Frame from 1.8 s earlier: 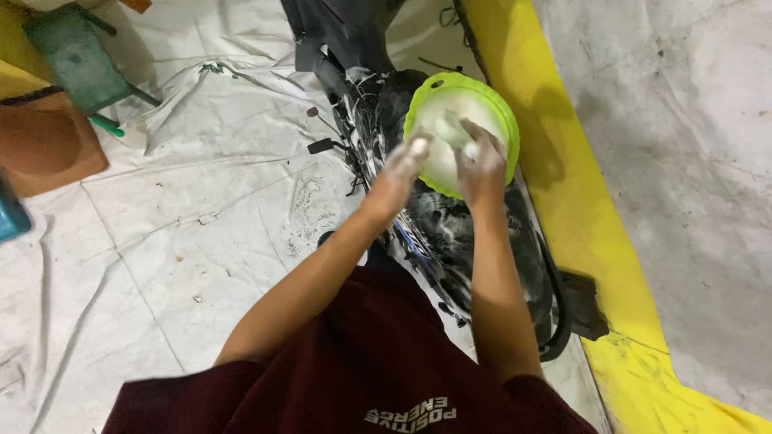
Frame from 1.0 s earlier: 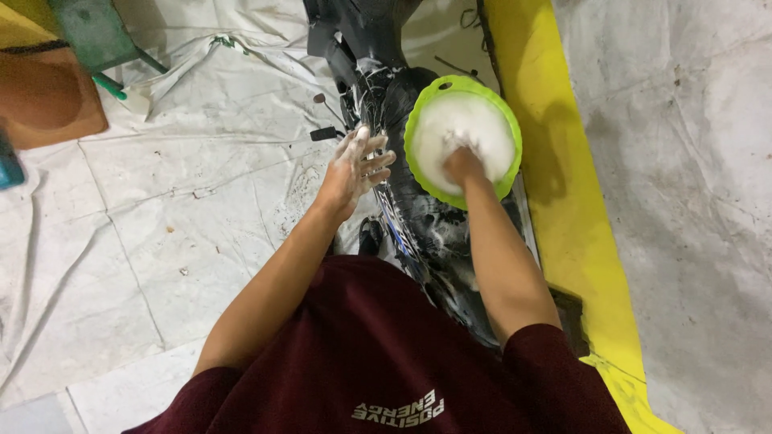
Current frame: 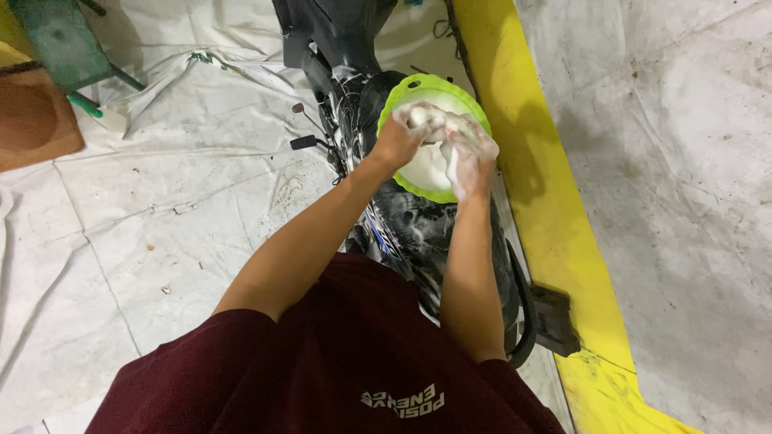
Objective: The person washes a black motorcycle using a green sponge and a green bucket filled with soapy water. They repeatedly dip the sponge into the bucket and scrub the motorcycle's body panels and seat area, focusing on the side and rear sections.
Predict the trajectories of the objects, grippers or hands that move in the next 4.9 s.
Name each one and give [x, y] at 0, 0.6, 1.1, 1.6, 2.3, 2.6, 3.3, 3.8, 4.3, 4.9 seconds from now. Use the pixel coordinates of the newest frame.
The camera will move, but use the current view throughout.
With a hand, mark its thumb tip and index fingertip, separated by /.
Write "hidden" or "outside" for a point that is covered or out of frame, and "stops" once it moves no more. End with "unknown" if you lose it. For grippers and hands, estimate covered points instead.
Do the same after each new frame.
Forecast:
light green sponge: [439, 123] [440, 122] [446, 128] [450, 131] [441, 147] [420, 154] [357, 187] [359, 189] [368, 218] [386, 252]
left hand: [440, 123]/[438, 113] [434, 122]/[429, 104] [439, 129]/[432, 113] [444, 137]/[440, 114] [410, 121]/[416, 117] [388, 109]/[418, 113] [347, 178]/[350, 175] [372, 202]/[359, 190] [378, 228]/[372, 211] [388, 254]/[385, 252]
right hand: [452, 131]/[453, 118] [455, 128]/[457, 116] [460, 129]/[478, 112] [455, 151]/[469, 118] [462, 156]/[463, 140] [429, 182]/[435, 168] [429, 211]/[423, 195] [428, 211]/[427, 178] stops

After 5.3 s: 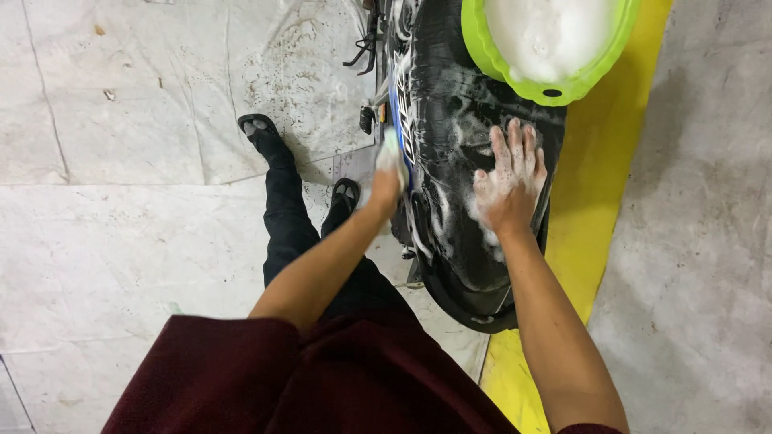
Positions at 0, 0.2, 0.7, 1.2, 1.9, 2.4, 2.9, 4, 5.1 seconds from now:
light green sponge: [391, 152] [390, 116] [396, 193] [413, 183] [412, 180] [434, 248] [410, 193] [398, 111] [403, 30]
left hand: [390, 145]/[394, 141] [394, 125]/[385, 113] [389, 187]/[399, 190] [418, 199]/[411, 177] [426, 196]/[410, 177] [441, 280]/[442, 251] [396, 197]/[401, 177] [406, 126]/[406, 128] [404, 43]/[389, 46]
right hand: [477, 168]/[496, 127] [480, 172]/[499, 127] [480, 174]/[498, 130] [483, 173]/[500, 131] [485, 171]/[503, 133] [486, 175]/[503, 136] [484, 174]/[502, 134] [486, 173]/[502, 134] [493, 167]/[507, 132]

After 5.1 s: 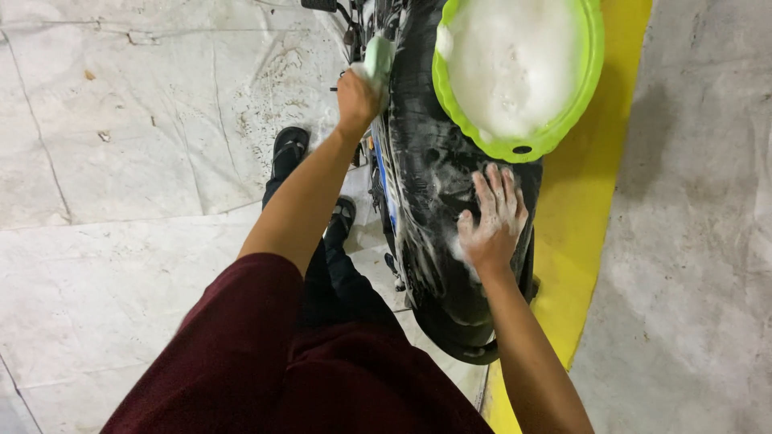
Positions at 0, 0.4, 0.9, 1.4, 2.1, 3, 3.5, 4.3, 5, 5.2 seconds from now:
light green sponge: [378, 61] [376, 99] [389, 220] [381, 194] [345, 55] [359, 213] [387, 194] [392, 173] [392, 66] [394, 64]
left hand: [380, 75]/[365, 77] [373, 121]/[367, 99] [399, 233]/[391, 216] [382, 205]/[377, 187] [345, 82]/[337, 79] [352, 215]/[359, 219] [383, 212]/[394, 204] [400, 185]/[385, 141] [388, 84]/[388, 66] [393, 95]/[390, 81]
right hand: [467, 206]/[478, 172] [465, 201]/[478, 168] [465, 207]/[475, 171] [464, 213]/[472, 177] [463, 212]/[470, 177] [462, 212]/[468, 178] [463, 211]/[472, 176] [412, 178]/[407, 132] [427, 167]/[408, 134] [428, 162]/[408, 128]

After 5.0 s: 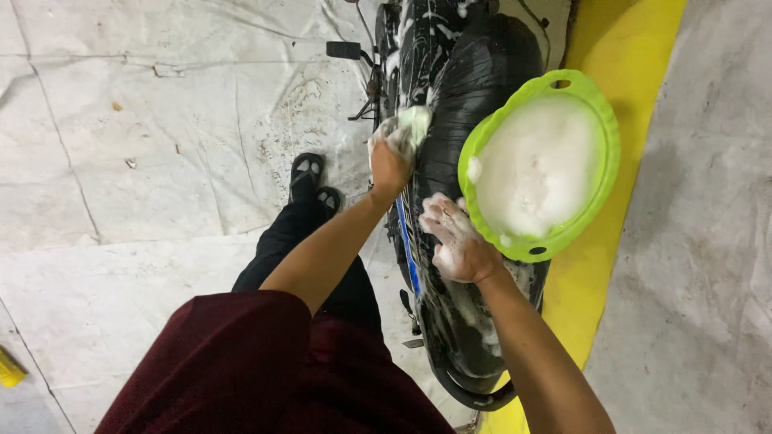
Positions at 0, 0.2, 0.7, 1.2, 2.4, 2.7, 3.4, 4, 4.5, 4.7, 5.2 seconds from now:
light green sponge: [410, 127] [412, 131] [409, 89] [404, 175] [393, 144] [411, 129] [392, 120] [418, 51] [408, 40] [395, 66] [384, 205]
left hand: [405, 146]/[405, 125] [410, 162]/[407, 145] [415, 103]/[406, 104] [397, 159]/[398, 149] [380, 129]/[396, 128] [402, 159]/[404, 143] [395, 124]/[402, 123] [420, 72]/[414, 77] [401, 55]/[406, 50] [394, 84]/[397, 79] [387, 228]/[391, 217]

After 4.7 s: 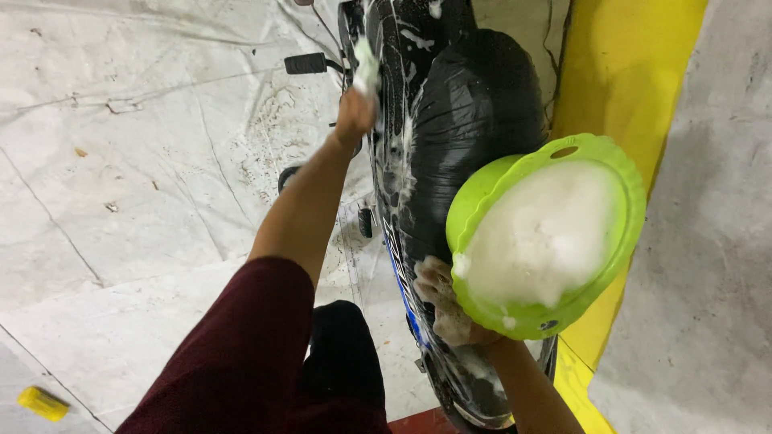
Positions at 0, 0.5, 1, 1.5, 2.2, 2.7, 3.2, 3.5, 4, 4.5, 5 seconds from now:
light green sponge: [364, 64] [373, 250] [369, 109] [392, 302] [486, 382] [541, 299] [533, 281] [529, 271] [524, 263] [517, 273] [526, 299]
left hand: [367, 86]/[370, 80] [379, 276]/[382, 262] [380, 135]/[380, 146] [389, 323]/[397, 309] [456, 389]/[443, 362] [507, 296]/[520, 287] [459, 233]/[460, 226] [515, 276]/[518, 242] [499, 251]/[493, 213] [499, 254]/[497, 224] [503, 264]/[508, 242]
right hand: [431, 313]/[414, 291] [432, 311]/[414, 287] [436, 327]/[415, 301] [446, 334]/[422, 319] [529, 402]/[525, 367] [530, 318]/[567, 302] [511, 270]/[536, 251] [533, 292]/[543, 272] [516, 297]/[561, 276] [522, 315]/[550, 298] [516, 351]/[570, 338]

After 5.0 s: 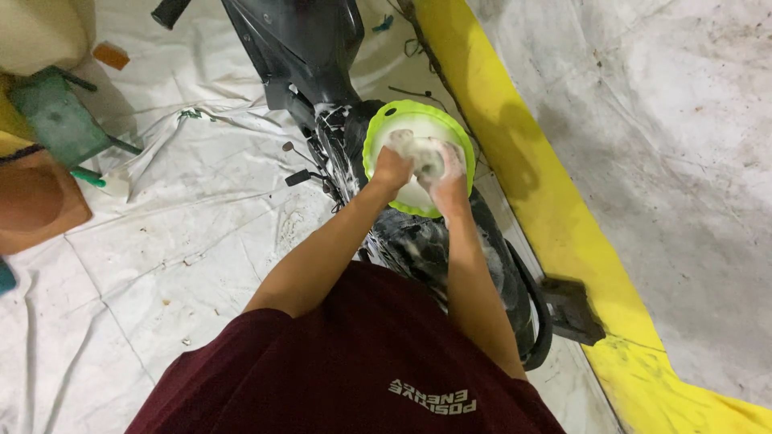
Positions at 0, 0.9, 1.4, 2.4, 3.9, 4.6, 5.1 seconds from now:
light green sponge: [422, 157] [444, 181] [396, 189] [354, 190] [358, 212] [344, 173] [412, 300]
left hand: [412, 160]/[409, 147] [424, 170]/[423, 166] [421, 204]/[388, 186] [366, 193]/[367, 196] [366, 222]/[357, 207] [349, 183]/[348, 179] [413, 306]/[415, 297]
right hand: [417, 172]/[432, 137] [472, 179]/[463, 174] [420, 210]/[421, 207] [397, 209]/[387, 178] [426, 217]/[415, 198] [407, 204]/[395, 188] [404, 203]/[385, 183]

